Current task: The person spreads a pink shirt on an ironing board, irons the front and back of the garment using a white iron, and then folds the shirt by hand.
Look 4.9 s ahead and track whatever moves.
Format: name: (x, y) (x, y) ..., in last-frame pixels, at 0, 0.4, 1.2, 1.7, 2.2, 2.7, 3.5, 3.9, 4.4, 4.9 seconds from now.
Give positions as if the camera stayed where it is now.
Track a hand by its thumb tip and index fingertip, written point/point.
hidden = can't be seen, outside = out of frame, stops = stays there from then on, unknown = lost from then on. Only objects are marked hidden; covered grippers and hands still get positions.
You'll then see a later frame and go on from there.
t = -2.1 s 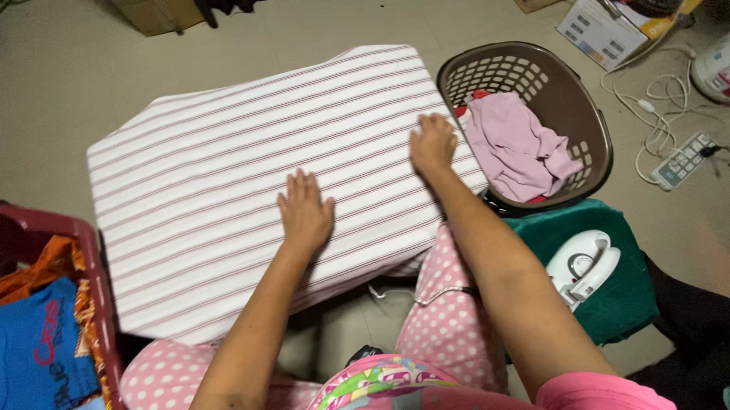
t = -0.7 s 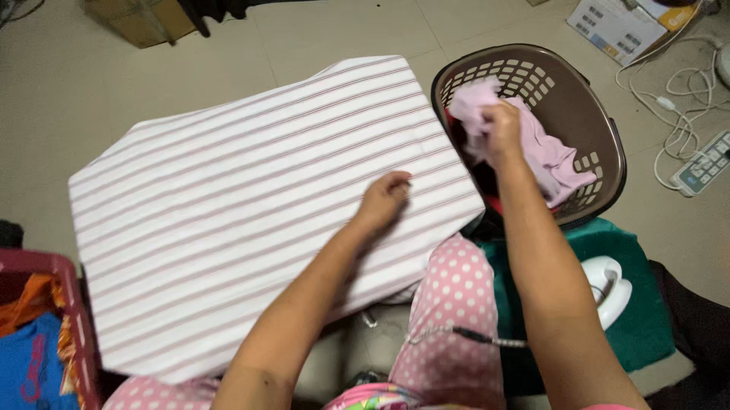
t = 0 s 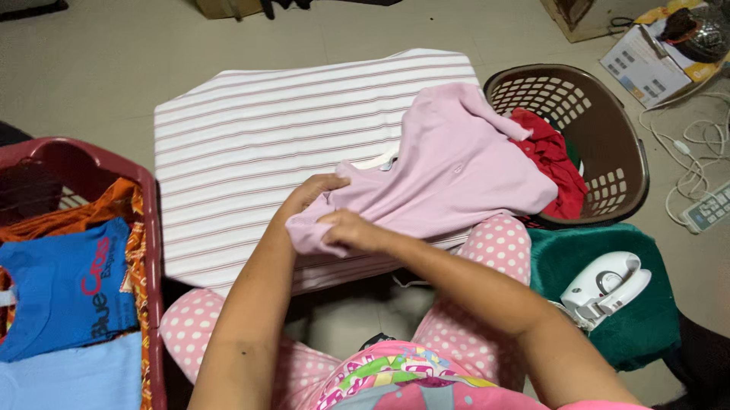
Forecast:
light pink T-shirt: (443, 177) (376, 190) (341, 199) (302, 200) (319, 201) (318, 170) (317, 165) (321, 166) (332, 174) (325, 168)
left hand: (345, 181)/(350, 184) (234, 214)/(229, 206) (270, 148)/(265, 139) (200, 187)/(180, 161) (221, 172)/(208, 167) (175, 91)/(172, 85) (215, 176)/(177, 170) (212, 209)/(203, 209) (195, 236)/(159, 224) (257, 165)/(238, 144)
right hand: (326, 239)/(322, 242) (388, 151)/(387, 149) (460, 155)/(460, 137) (425, 153)/(419, 127) (442, 142)/(453, 138) (450, 43)/(443, 44) (432, 128)/(456, 120) (461, 155)/(481, 149) (500, 204)/(518, 198) (383, 171)/(395, 138)

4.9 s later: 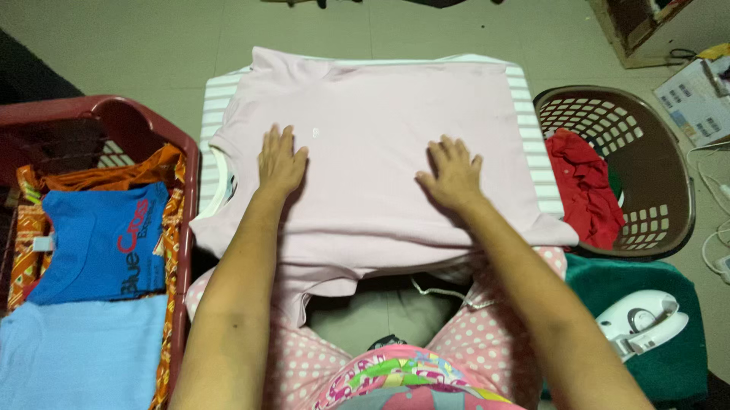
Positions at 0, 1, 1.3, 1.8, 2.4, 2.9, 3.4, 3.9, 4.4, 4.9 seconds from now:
white corded iron: (639, 325) (639, 325) (663, 323) (672, 266) (334, 178) (443, 156) (452, 151) (390, 152) (523, 136) (363, 135)
left hand: (302, 152)/(286, 129) (441, 174)/(431, 136) (481, 219)/(479, 181) (372, 166)/(353, 136) (295, 179)/(273, 154) (295, 179)/(274, 154) (294, 178)/(272, 152) (293, 176)/(272, 150) (295, 167)/(273, 144) (315, 150)/(294, 123)
right hand: (425, 175)/(442, 144) (606, 245)/(662, 227) (628, 317)/(685, 311) (671, 254)/(692, 238) (328, 165)/(322, 147) (464, 138)/(458, 127) (472, 125)/(467, 113) (400, 137)/(392, 128) (542, 115)/(539, 105) (367, 129)/(359, 117)

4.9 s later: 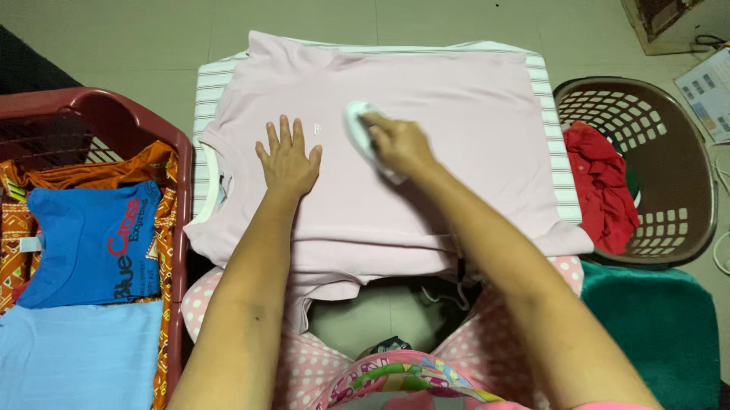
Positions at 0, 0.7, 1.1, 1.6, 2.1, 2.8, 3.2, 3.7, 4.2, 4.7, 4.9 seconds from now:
white corded iron: (373, 141) (458, 103) (374, 98) (529, 91) (359, 147) (544, 166) (417, 160) (374, 168) (280, 179) (312, 144) (352, 124)
left hand: (319, 147)/(295, 119) (318, 145)/(295, 115) (315, 147)/(294, 117) (315, 149)/(294, 118) (320, 161)/(296, 131) (321, 183)/(292, 154) (297, 184)/(256, 167) (400, 150)/(361, 135) (283, 177)/(270, 151) (318, 145)/(313, 112) (367, 124)/(369, 98)
right hand: (374, 127)/(365, 114) (467, 76)/(458, 72) (381, 84)/(372, 76) (543, 65)/(539, 60) (357, 130)/(352, 118) (560, 139)/(562, 128) (422, 138)/(422, 122) (424, 141)/(417, 132) (439, 152)/(452, 127) (441, 146)/(455, 121) (444, 146)/(457, 121)

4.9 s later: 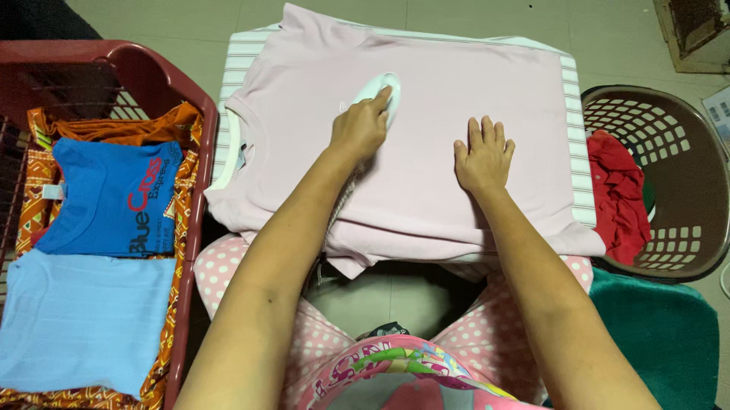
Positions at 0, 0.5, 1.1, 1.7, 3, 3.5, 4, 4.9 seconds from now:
white corded iron: (371, 112) (239, 111) (389, 116) (296, 90) (266, 141) (266, 147) (351, 148) (556, 145)
left hand: (385, 114)/(390, 88) (241, 92)/(231, 73) (393, 112)/(402, 92) (297, 77)/(296, 57) (267, 130)/(261, 112) (271, 138)/(261, 117) (351, 137)/(347, 124) (314, 154)/(285, 128)
right hand: (458, 144)/(474, 121) (457, 146)/(472, 122) (457, 145)/(473, 122) (456, 147)/(472, 123) (459, 147)/(474, 124) (449, 156)/(440, 146) (362, 141)/(353, 133) (571, 125)/(575, 126)

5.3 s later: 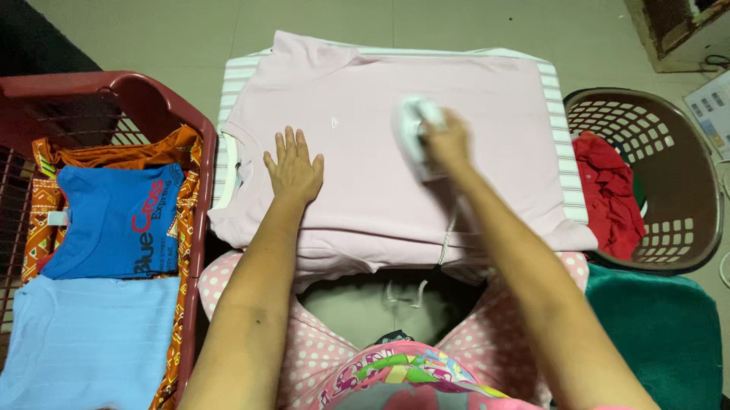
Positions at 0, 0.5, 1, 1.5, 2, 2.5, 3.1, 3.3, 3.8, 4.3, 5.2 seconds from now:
white corded iron: (422, 138) (417, 105) (541, 115) (357, 157) (477, 158) (527, 169) (353, 145) (438, 124) (570, 159) (404, 154) (265, 168)
left hand: (320, 158)/(297, 132) (318, 162)/(295, 135) (318, 162)/(294, 135) (313, 170)/(293, 143) (314, 174)/(289, 148) (314, 176)/(288, 150) (304, 175)/(287, 151) (305, 175)/(287, 151) (306, 175)/(287, 151) (363, 162)/(353, 141) (270, 162)/(243, 144)
right hand: (427, 124)/(433, 116) (416, 85)/(426, 77) (557, 89)/(564, 86) (355, 148)/(367, 131) (482, 139)/(505, 130) (538, 146)/(544, 141) (346, 131)/(360, 116) (439, 108)/(449, 98) (594, 137)/(592, 144) (414, 138)/(421, 130) (455, 164)/(465, 148)

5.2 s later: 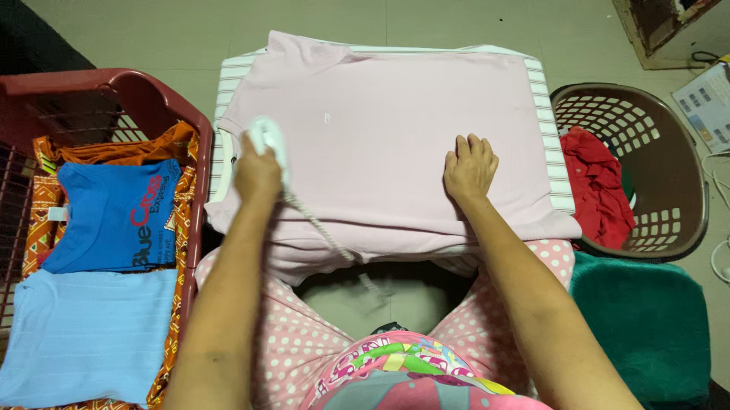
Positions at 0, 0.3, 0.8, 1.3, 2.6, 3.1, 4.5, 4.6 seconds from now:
white corded iron: (267, 156) (248, 158) (353, 124) (239, 116) (241, 151) (333, 152) (407, 127) (365, 132)
left hand: (271, 150)/(245, 133) (257, 147)/(230, 129) (360, 120)/(350, 92) (239, 101)/(212, 86) (245, 140)/(216, 123) (334, 148)/(319, 134) (308, 151)/(287, 126) (306, 152)/(286, 128)
right hand: (450, 153)/(460, 137) (451, 155)/(461, 137) (449, 156)/(460, 136) (450, 155)/(460, 135) (452, 157)/(458, 140) (341, 152)/(338, 143) (413, 115)/(425, 105) (366, 120)/(372, 108)

